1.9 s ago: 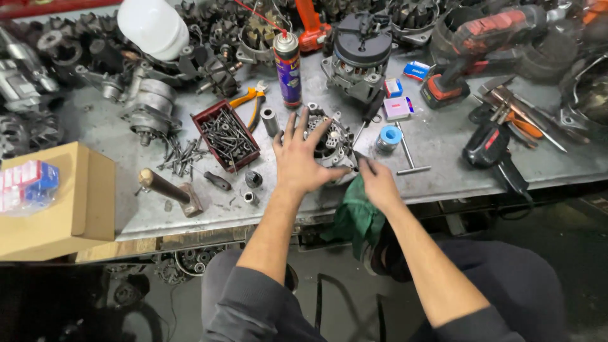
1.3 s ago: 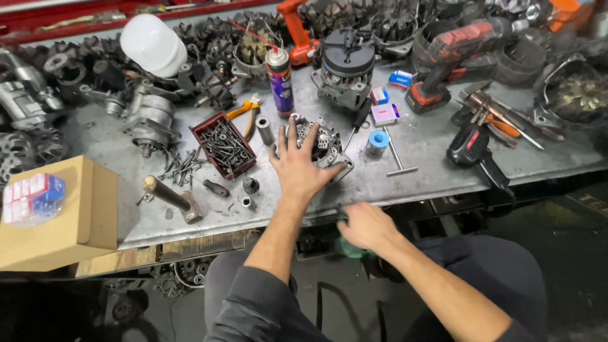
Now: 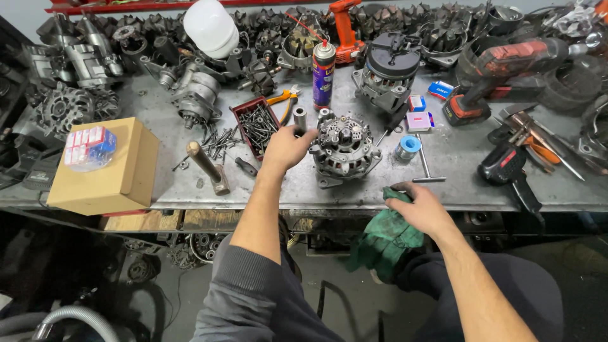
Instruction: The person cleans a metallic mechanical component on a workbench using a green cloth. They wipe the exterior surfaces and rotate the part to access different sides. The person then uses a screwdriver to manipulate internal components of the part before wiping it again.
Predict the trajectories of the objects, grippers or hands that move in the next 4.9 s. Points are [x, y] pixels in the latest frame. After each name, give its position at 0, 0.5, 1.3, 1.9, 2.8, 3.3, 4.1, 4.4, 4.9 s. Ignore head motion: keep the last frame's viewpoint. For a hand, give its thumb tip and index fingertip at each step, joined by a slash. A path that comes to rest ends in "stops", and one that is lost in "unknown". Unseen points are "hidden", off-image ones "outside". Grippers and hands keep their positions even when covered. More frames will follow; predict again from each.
silver open alternator: [343, 148] [343, 148] [343, 148] [343, 148] [339, 148] [339, 147] [336, 156] [337, 151] [325, 143]
green cloth: [387, 239] [398, 258] [410, 251] [425, 237] [448, 159] stops
left hand: [316, 132]/[307, 139] [303, 124]/[296, 122] [366, 227]/[365, 199] [354, 222]/[345, 208] [349, 176]/[305, 153] [356, 174]/[308, 156] [360, 184]/[306, 174] [363, 170]/[307, 166] [343, 135]/[293, 146]
right hand: [388, 203]/[393, 190] [399, 222]/[391, 209] [418, 219]/[410, 197] [442, 181]/[444, 158] [385, 175]/[390, 169] [391, 173]/[396, 168] [385, 180]/[393, 171] [384, 188]/[389, 182] [366, 194]/[373, 182]

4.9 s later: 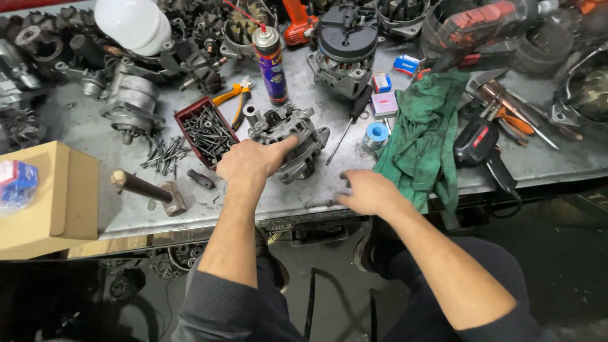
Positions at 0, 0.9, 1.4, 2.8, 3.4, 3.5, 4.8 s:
silver open alternator: [290, 142] [309, 169] [309, 163] [309, 160] [314, 162] [312, 161] [300, 165]
left hand: [303, 140]/[251, 156] [312, 143]/[268, 163] [323, 174]/[267, 160] [319, 172]/[272, 156] [321, 168]/[274, 151] [322, 168]/[275, 150] [313, 163]/[269, 158]
right hand: [339, 197]/[345, 180] [315, 213]/[342, 197] [327, 189]/[336, 190] [322, 190]/[331, 192] [353, 180]/[335, 202] [350, 176]/[333, 199] [356, 168]/[363, 157]

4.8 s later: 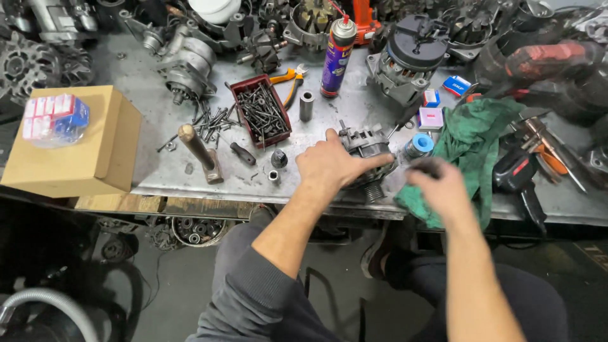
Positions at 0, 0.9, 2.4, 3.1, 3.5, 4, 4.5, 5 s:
silver open alternator: [366, 160] [362, 157] [366, 145] stops
short black-handled screwdriver: [241, 153] [241, 153] [241, 153] [249, 148] [344, 163] [395, 192] [385, 193] [393, 187]
left hand: [391, 159]/[333, 147] [336, 138]/[323, 160] [272, 162]/[263, 168] [259, 154]/[244, 162] [364, 172]/[351, 169] [350, 192]/[336, 132] [357, 177]/[336, 133] [359, 179]/[340, 136]
right hand: [407, 175]/[414, 167] [360, 110]/[370, 129] [400, 155]/[411, 135] [418, 161]/[420, 151] [397, 169]/[381, 165] [393, 213]/[398, 196] [381, 208]/[388, 200] [394, 206]/[396, 185]

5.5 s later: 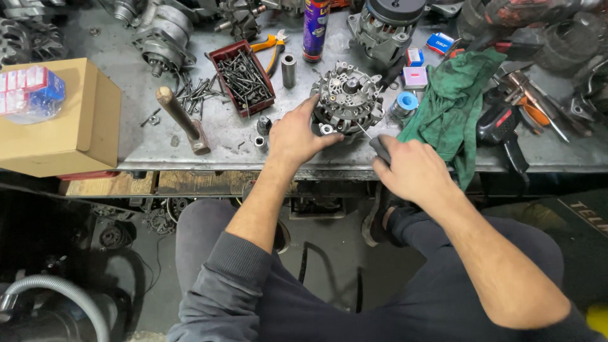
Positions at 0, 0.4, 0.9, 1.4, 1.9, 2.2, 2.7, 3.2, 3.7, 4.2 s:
short black-handled screwdriver: [377, 145] [376, 146] [382, 148] [386, 152] [394, 148] [396, 147] [397, 146] [397, 142] [396, 144] [391, 147]
left hand: [339, 138]/[316, 98] [339, 139]/[317, 98] [338, 139]/[317, 98] [321, 126]/[316, 85] [313, 122]/[318, 110] [314, 125]/[314, 102] [304, 129]/[319, 88] [308, 125]/[314, 85] [326, 136]/[323, 104] [331, 135]/[316, 94]
right hand: [374, 162]/[381, 145] [377, 163]/[379, 139] [383, 167]/[389, 144] [386, 168]/[388, 153] [394, 167]/[398, 149] [397, 163]/[400, 146] [403, 163]/[405, 144] [398, 158]/[401, 139] [398, 160]/[401, 142] [392, 163]/[396, 147]

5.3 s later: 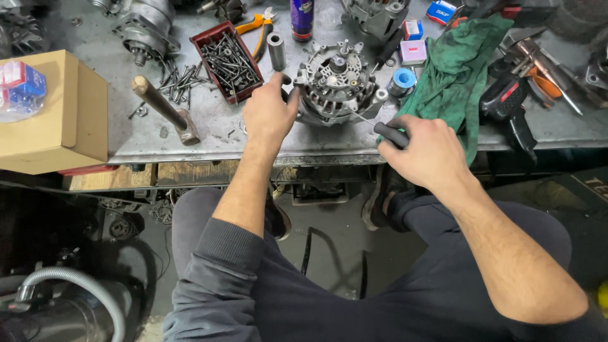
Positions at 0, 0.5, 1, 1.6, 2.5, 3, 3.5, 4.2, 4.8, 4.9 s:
silver open alternator: [337, 84] [336, 83] [338, 81] [332, 87] [327, 92] stops
short black-handled screwdriver: [384, 130] [392, 128] [387, 126] [399, 126] [410, 95] [408, 105] [402, 110] stops
left hand: [295, 92]/[287, 86] [340, 112]/[301, 82] [351, 112]/[304, 66] [310, 109]/[269, 73] [289, 108]/[262, 81] [271, 90]/[259, 83] [297, 104]/[281, 107] [289, 104]/[286, 111] [294, 107]/[287, 116] [295, 108]/[289, 114]
right hand: [384, 146]/[391, 130] [391, 141]/[397, 126] [389, 141]/[398, 126] [399, 139]/[407, 123] [417, 106]/[412, 106] [408, 119]/[410, 114] [402, 124]/[410, 115] stops

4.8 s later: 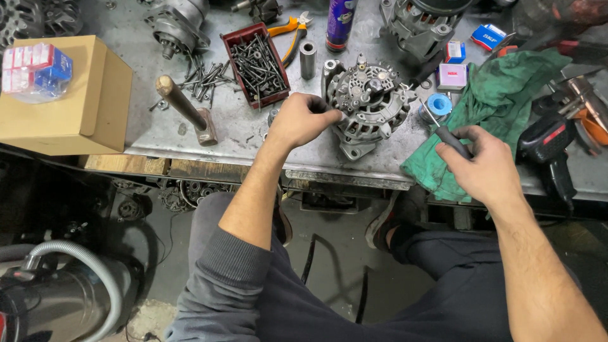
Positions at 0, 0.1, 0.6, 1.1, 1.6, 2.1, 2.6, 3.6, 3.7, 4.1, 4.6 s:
green cloth: [489, 110] [489, 110] [489, 110] [489, 110] [489, 110] [486, 121] [519, 124] [477, 137] [474, 136] [467, 137] [465, 137]
short black-handled screwdriver: [447, 136] [447, 135] [446, 136] [448, 149] [461, 111] [461, 111] [461, 111] hidden hidden hidden hidden
left hand: [336, 117]/[326, 124] [337, 118]/[328, 123] [336, 119]/[327, 124] [342, 118]/[325, 124] [348, 120]/[330, 123] [343, 118]/[324, 120] [336, 118]/[316, 121] [336, 146]/[325, 135] [336, 146]/[326, 135] [344, 155]/[328, 141] [348, 160]/[331, 146]
right hand: [444, 151]/[456, 140] [444, 150]/[455, 140] [444, 151]/[456, 140] [443, 160]/[452, 166] [467, 122]/[488, 104] [524, 114]/[526, 117] outside [383, 164]/[384, 157] [380, 166]/[382, 157] [366, 163]/[363, 146] [378, 168]/[366, 151]

